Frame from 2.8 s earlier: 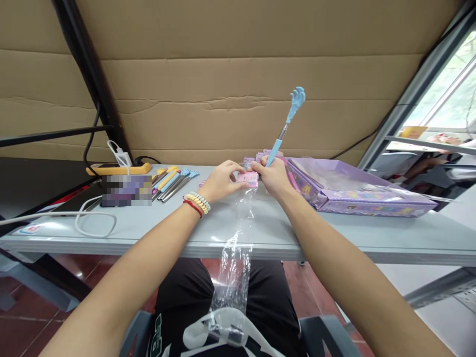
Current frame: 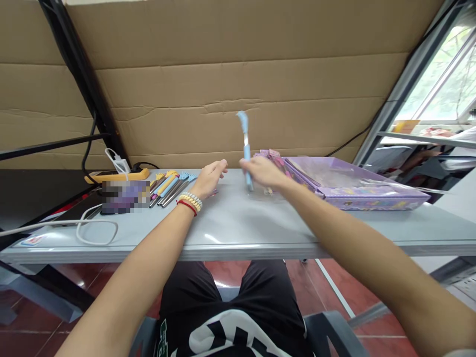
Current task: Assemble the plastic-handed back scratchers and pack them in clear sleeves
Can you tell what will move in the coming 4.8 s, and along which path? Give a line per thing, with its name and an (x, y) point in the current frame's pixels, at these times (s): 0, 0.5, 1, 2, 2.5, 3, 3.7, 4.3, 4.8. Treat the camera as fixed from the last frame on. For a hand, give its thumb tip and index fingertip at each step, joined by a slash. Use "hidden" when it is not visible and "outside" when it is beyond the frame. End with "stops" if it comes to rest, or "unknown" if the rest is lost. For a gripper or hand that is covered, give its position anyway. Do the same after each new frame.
blue back scratcher: (246, 147) (236, 159) (244, 161) (273, 159) (321, 162) (265, 166) (260, 162) (249, 169) (154, 171)
blue handle grip: (248, 167) (226, 169) (229, 172) (244, 173) (202, 169) (162, 171) hidden hidden hidden
left hand: (225, 159)/(229, 170) (229, 165)/(230, 171) (235, 170)/(231, 170) (262, 172)/(241, 183) (221, 167)/(206, 181) (165, 173)/(159, 172) (237, 175)/(230, 188) (230, 175)/(224, 185) (150, 177)/(149, 184)
right hand: (239, 162)/(249, 175) (225, 161)/(225, 167) (246, 147)/(242, 160) (259, 146)/(270, 157) (323, 144)/(328, 160) (283, 135)/(265, 150) (291, 138)/(267, 162) (270, 148)/(267, 164) (281, 139)/(255, 156)

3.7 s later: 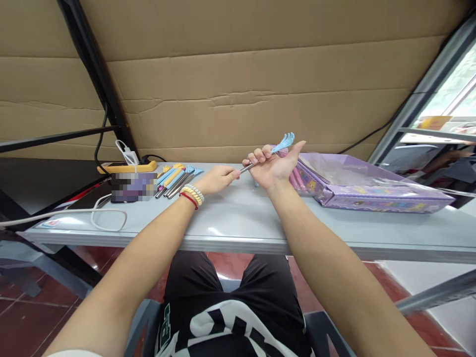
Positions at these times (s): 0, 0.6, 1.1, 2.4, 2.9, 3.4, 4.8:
blue back scratcher: (266, 156) (254, 163) (161, 163) hidden hidden hidden hidden
blue back scratcher: (255, 174) (255, 174) (255, 174) (255, 174) (255, 170) (238, 161) (215, 152)
blue handle grip: (256, 179) (256, 179) (256, 179) (256, 179) (255, 174) (242, 169) (232, 161)
clear plastic sleeve: (255, 175) (255, 175) (255, 175) (255, 175) (255, 171) (237, 160) (209, 147)
pink label card: (252, 157) (252, 157) (252, 157) (252, 157) (253, 157) (229, 140) (177, 133)
left hand: (242, 169)/(235, 182) (235, 169)/(228, 179) (156, 169)/(155, 176) (205, 159)/(206, 160) (221, 174)/(222, 175) (231, 161)/(227, 176) (223, 152)/(222, 157)
right hand: (300, 131)/(273, 156) (277, 142)/(273, 158) (289, 133)/(261, 150) (258, 136)/(251, 159) (250, 179)/(260, 180) (242, 179)/(246, 185) (240, 170)/(239, 172)

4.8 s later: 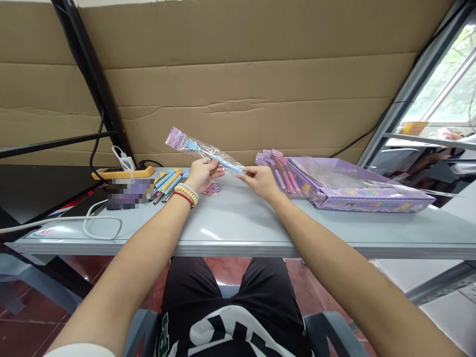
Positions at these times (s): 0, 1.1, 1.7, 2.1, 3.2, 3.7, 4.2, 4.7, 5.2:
blue back scratcher: (213, 158) (264, 139) (223, 159) (248, 165) (273, 167) (282, 163) (300, 156) (282, 166) (274, 164)
blue handle grip: (230, 167) (281, 150) (236, 173) (235, 176) (252, 181) (256, 176) (198, 152) hidden hidden
clear plastic sleeve: (207, 153) (228, 180) (265, 198) stops
pink label card: (176, 139) (212, 155) hidden hidden (246, 171) stops
left hand: (220, 158)/(219, 162) (218, 164)/(217, 166) (236, 158)/(236, 169) (247, 175)/(241, 184) (273, 187)/(255, 187) (277, 184)/(252, 190) (199, 151)/(203, 159) (179, 173)/(176, 171) (172, 166)/(167, 167)
right hand: (237, 175)/(236, 176) (289, 151)/(292, 152) (234, 180)/(244, 178) (239, 168)/(243, 172) (252, 160)/(272, 167) (263, 151)/(284, 161) (335, 131)/(313, 149) (308, 129)/(281, 155) (291, 135)/(271, 151)

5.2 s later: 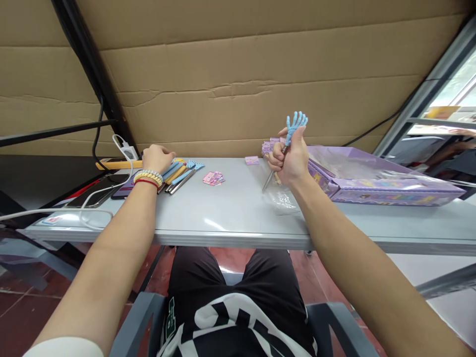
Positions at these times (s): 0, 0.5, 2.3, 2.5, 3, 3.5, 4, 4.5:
blue back scratcher: (283, 151) (269, 158) hidden hidden hidden hidden hidden hidden
clear plastic sleeve: (272, 186) (272, 186) (272, 186) (272, 186) (264, 187) (260, 195) (271, 247) (222, 263)
pink label card: (252, 160) (252, 160) (252, 160) (252, 160) (249, 160) (247, 165) (243, 183) (238, 180)
right hand: (305, 117)/(280, 137) (274, 133)/(268, 151) (243, 153)/(244, 168) (252, 153)/(255, 168) (257, 192)/(268, 190) (245, 187)/(252, 185) (242, 187)/(238, 177) (235, 172)/(239, 179)

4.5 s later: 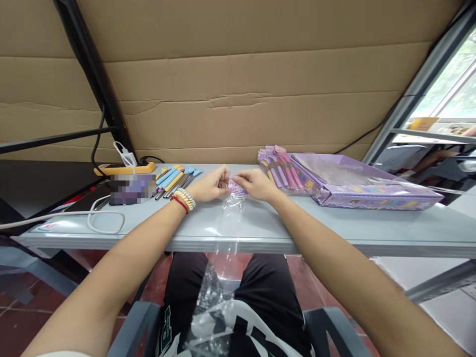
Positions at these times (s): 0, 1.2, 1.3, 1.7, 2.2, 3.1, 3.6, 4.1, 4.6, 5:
clear plastic sleeve: (221, 266) (211, 231) (205, 231) (204, 233) (220, 172) hidden hidden hidden hidden hidden
pink label card: (235, 186) (243, 180) (237, 187) hidden hidden hidden hidden hidden hidden hidden
pink back scratcher: hidden hidden hidden hidden (293, 172) (293, 172) (293, 172) (293, 172) (286, 163) (281, 157)
clear sleeve with pink label: hidden hidden hidden hidden (293, 170) (293, 170) (293, 170) (293, 170) (285, 162) (278, 154)
left hand: (232, 192)/(229, 180) (205, 169)/(208, 155) (201, 166)/(204, 153) (209, 170)/(210, 158) (198, 151)/(187, 140) (214, 184)/(213, 178) (211, 175)/(213, 176) (213, 177)/(215, 179) (215, 178)/(216, 180) (218, 177)/(217, 179)
right hand: (233, 178)/(237, 185) (243, 174)/(248, 176) (238, 180)/(244, 181) (228, 180)/(228, 179) (239, 188)/(238, 176) unknown

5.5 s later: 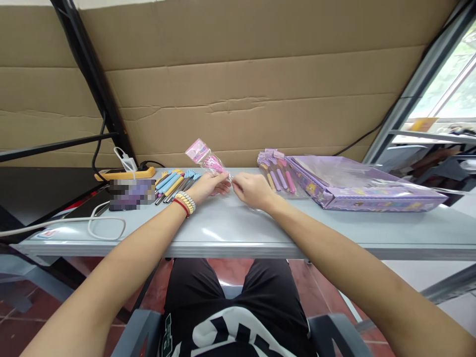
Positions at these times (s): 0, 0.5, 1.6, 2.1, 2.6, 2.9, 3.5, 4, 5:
pink back scratcher: (221, 172) (217, 167) (210, 167) (255, 155) (315, 126) (264, 152) (237, 160) (254, 162) (284, 146)
clear sleeve with pink label: (213, 166) (207, 161) (199, 162) (196, 158) (232, 195) (226, 208) stops
left hand: (231, 171)/(229, 184) (223, 164)/(222, 166) (223, 163)/(217, 168) (179, 150)/(181, 153) (230, 177)/(219, 180) (240, 181)/(233, 175) (243, 172)/(240, 181) (246, 170)/(233, 183) (256, 178)/(233, 185)
right hand: (234, 184)/(233, 187) (234, 188)/(244, 193) (237, 180)/(239, 181) (287, 147)/(287, 152) (279, 148)/(292, 145) (245, 180)/(252, 174) (242, 176)/(247, 181) (262, 150)/(266, 159) (250, 147)/(267, 158)

